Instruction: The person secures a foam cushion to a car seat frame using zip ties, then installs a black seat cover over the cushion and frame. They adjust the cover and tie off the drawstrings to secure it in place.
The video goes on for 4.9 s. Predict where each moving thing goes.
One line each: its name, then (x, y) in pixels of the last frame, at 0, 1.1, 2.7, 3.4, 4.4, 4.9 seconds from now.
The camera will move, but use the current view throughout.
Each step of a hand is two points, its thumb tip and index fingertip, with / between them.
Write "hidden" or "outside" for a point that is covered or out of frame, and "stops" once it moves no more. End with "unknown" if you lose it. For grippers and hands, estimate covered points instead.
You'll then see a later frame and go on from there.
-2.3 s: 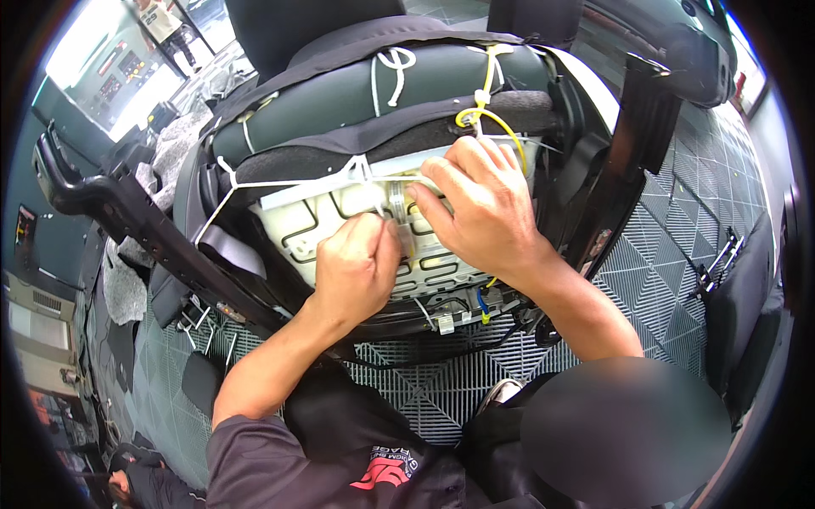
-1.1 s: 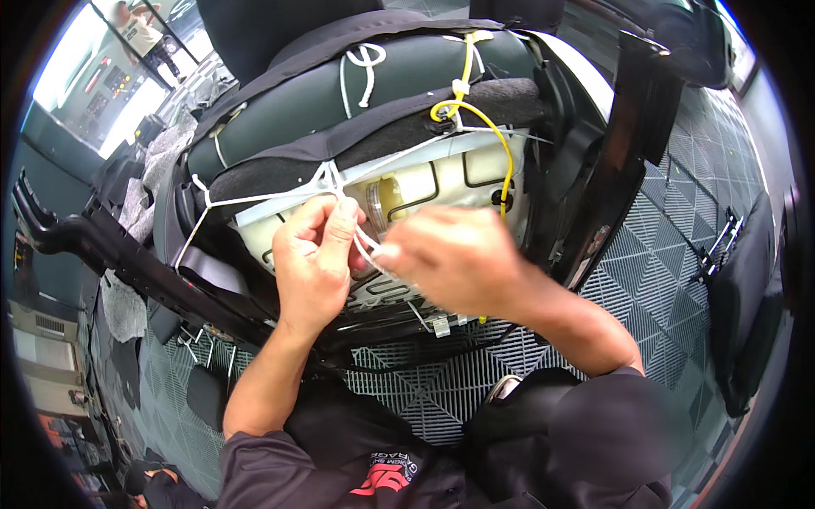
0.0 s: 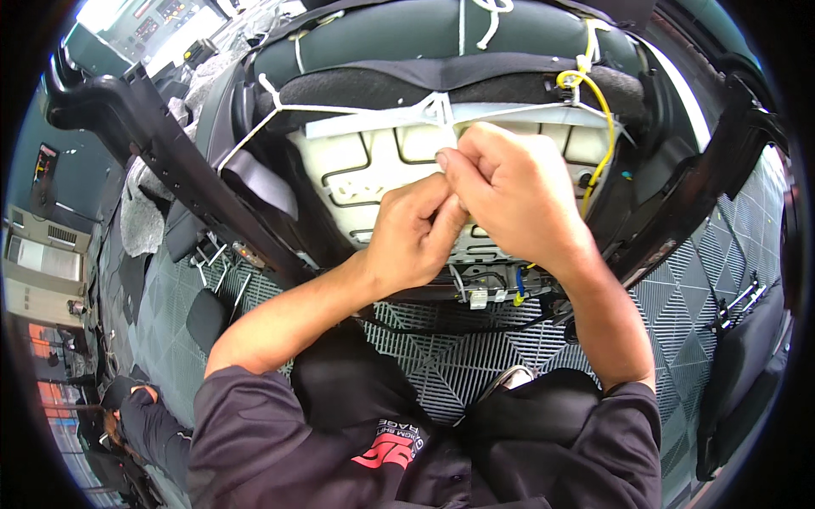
white drawstring cord: (448, 137) (474, 157) (456, 176) (460, 169) (464, 173) (467, 171)
left hand: (465, 198)/(468, 203) (471, 197)/(454, 207) (468, 183)/(477, 182) (462, 183)/(465, 181) (460, 192)/(459, 201) (461, 192)/(453, 207)
right hand: (450, 155)/(473, 170) (450, 352)/(461, 353) (464, 176)/(448, 159) (477, 159)/(462, 162) (479, 186)/(495, 173) (477, 202)/(495, 194)

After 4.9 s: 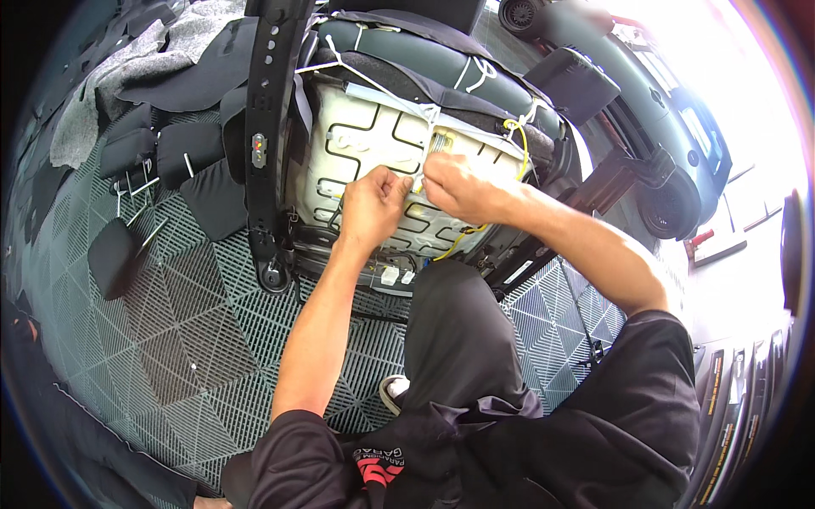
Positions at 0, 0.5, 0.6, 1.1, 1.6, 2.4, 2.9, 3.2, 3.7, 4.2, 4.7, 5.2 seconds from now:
white drawstring cord: (422, 165) (418, 174) (425, 176) (417, 180) (414, 162) (411, 170) (414, 185) (413, 182) (403, 187) (413, 176) (407, 179) (395, 167)
left hand: (409, 180)/(397, 191) (406, 179)/(396, 188) (407, 180)/(398, 187) (398, 179)/(399, 187) (405, 172)/(403, 171) (390, 182)/(395, 177) (391, 182)/(398, 189) (399, 175)/(407, 179) (401, 183)/(407, 189) (398, 186)/(393, 185) (400, 187)/(388, 194) (384, 186)/(385, 189)
right hand: (426, 184)/(439, 183) (431, 185)/(439, 196) (435, 187)/(441, 199) (431, 188)/(427, 199) (419, 157)/(421, 176) (429, 162)/(435, 174) (430, 205)/(435, 215) (423, 212)/(425, 212) (401, 171)/(413, 171) (441, 165)/(443, 180) (411, 185)/(419, 186) (404, 183)/(403, 192)

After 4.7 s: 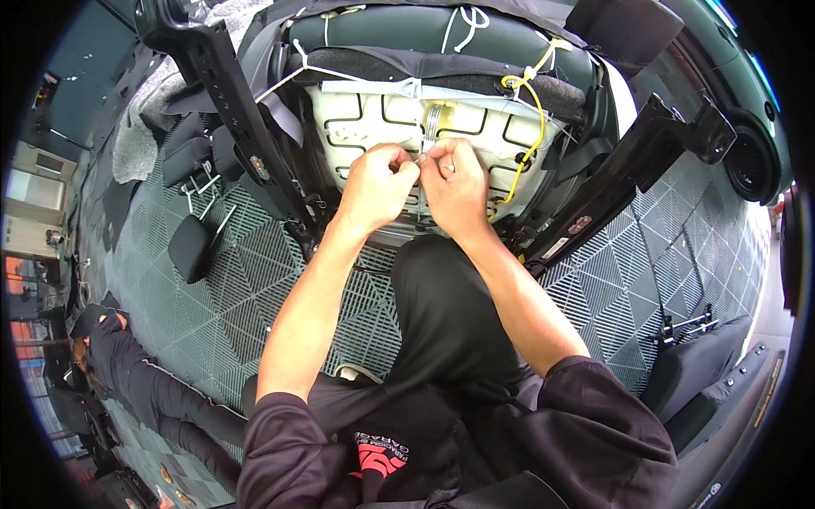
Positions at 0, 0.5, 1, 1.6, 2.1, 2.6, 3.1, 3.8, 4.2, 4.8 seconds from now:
white drawstring cord: (420, 153) (407, 141) (414, 149) (422, 156) (422, 154) (421, 157) (427, 157) (424, 151) (415, 153) (409, 158)
left hand: (412, 162)/(405, 170) (398, 162)/(403, 164) (409, 174)/(397, 174) (411, 151)/(404, 165) (406, 148)/(409, 161) (413, 151)/(422, 157) (424, 156)/(437, 163) (412, 153)/(423, 161) (400, 157)/(407, 169) (398, 164)/(399, 168)
right hand: (425, 158)/(434, 158) (416, 158)/(419, 165) (418, 163)/(421, 170) (437, 156)/(449, 161) (439, 167)/(451, 173) (415, 196)/(423, 191) (422, 141)/(420, 134) (434, 156)/(427, 144) (416, 164)/(422, 162) (421, 168)/(421, 154)

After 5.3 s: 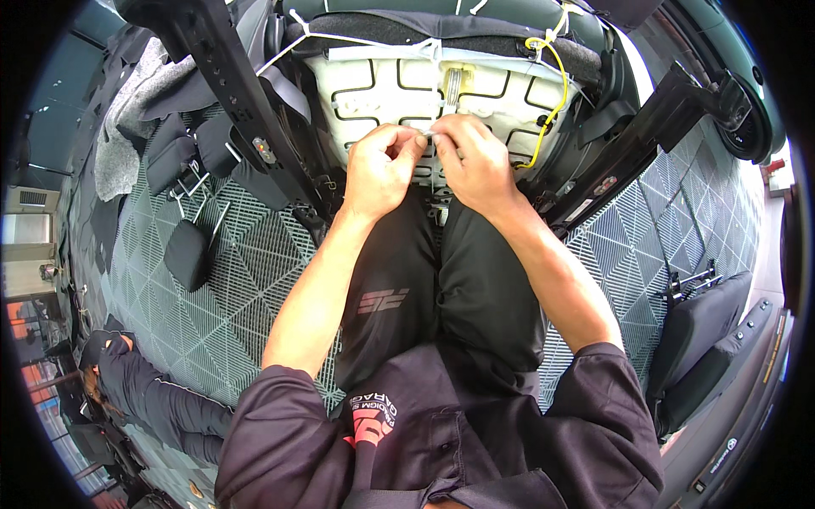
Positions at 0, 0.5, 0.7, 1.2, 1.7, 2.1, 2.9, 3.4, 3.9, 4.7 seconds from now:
white drawstring cord: (429, 129) (439, 120) (445, 104) (431, 78) (435, 83) (438, 87) (432, 100) (445, 100) (438, 102) (435, 116)
left hand: (419, 141)/(418, 144) (423, 125)/(427, 129) (436, 89)/(431, 85) (423, 82)/(427, 83) (427, 87)/(435, 95) (430, 89)/(437, 100) (435, 108)/(435, 100) (431, 102)/(447, 110) (433, 104)/(435, 113) (437, 106)/(433, 120)
right hand: (440, 135)/(439, 123) (443, 129)/(446, 123) (446, 128)/(447, 122) (481, 156)/(478, 150) (477, 162)/(467, 162) (476, 132)/(462, 135) (436, 100)/(433, 91) (452, 102)/(448, 94) (444, 104)/(450, 101) (439, 117)/(446, 114)

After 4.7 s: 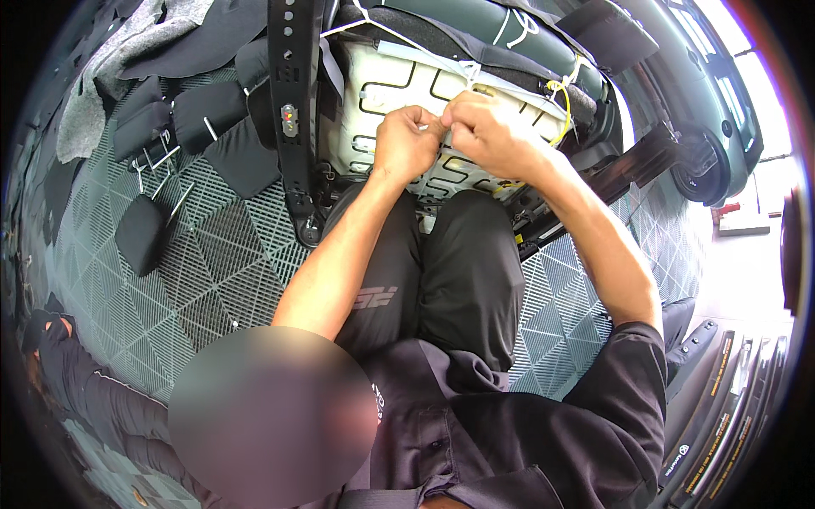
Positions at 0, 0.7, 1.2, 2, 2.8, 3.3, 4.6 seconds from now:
white drawstring cord: (444, 127) (451, 130) (439, 116) (439, 113) (449, 118) (458, 115) (464, 115)
left hand: (445, 119)/(437, 130) (432, 119)/(436, 124) (443, 120)/(454, 129) (441, 115)/(446, 130) (453, 119)/(445, 111) (450, 117)/(459, 120) (456, 126)/(448, 123)
right hand: (456, 129)/(459, 127) (468, 153)/(469, 154) (450, 126)/(448, 119) (454, 129)/(454, 116) (462, 117)/(461, 107) (473, 128)/(471, 120) (482, 121)/(487, 116)

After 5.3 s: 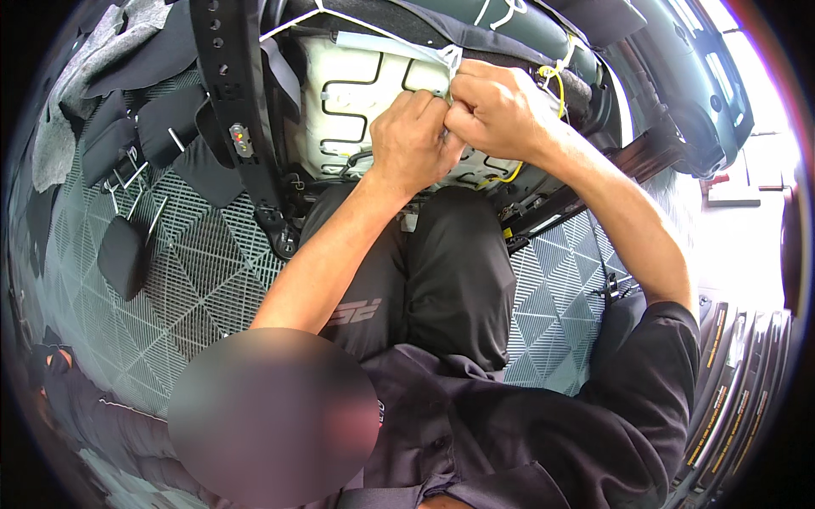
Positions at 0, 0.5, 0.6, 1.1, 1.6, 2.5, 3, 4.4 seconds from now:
white drawstring cord: (450, 94) (445, 96) (444, 97) (446, 104) (437, 108) (416, 114) (453, 105) hidden
car seat with black cover: (430, 76) (430, 76) (430, 76) (430, 76) (430, 76) (430, 76) (430, 76) (457, 140)
left hand: (455, 124)/(442, 121) (446, 118)/(441, 115) (445, 117)/(440, 116) (444, 115)/(440, 115) (433, 116)/(425, 129) (424, 113)/(403, 130) (427, 19)/outside (247, 361)/(208, 252)
right hand: (459, 106)/(471, 104) (453, 98)/(466, 100) (449, 97)/(461, 99) (438, 85)/(440, 107) (449, 88)/(439, 109) (405, 147)/(405, 152) (497, 78)/(503, 62) (610, 289)/(627, 266)

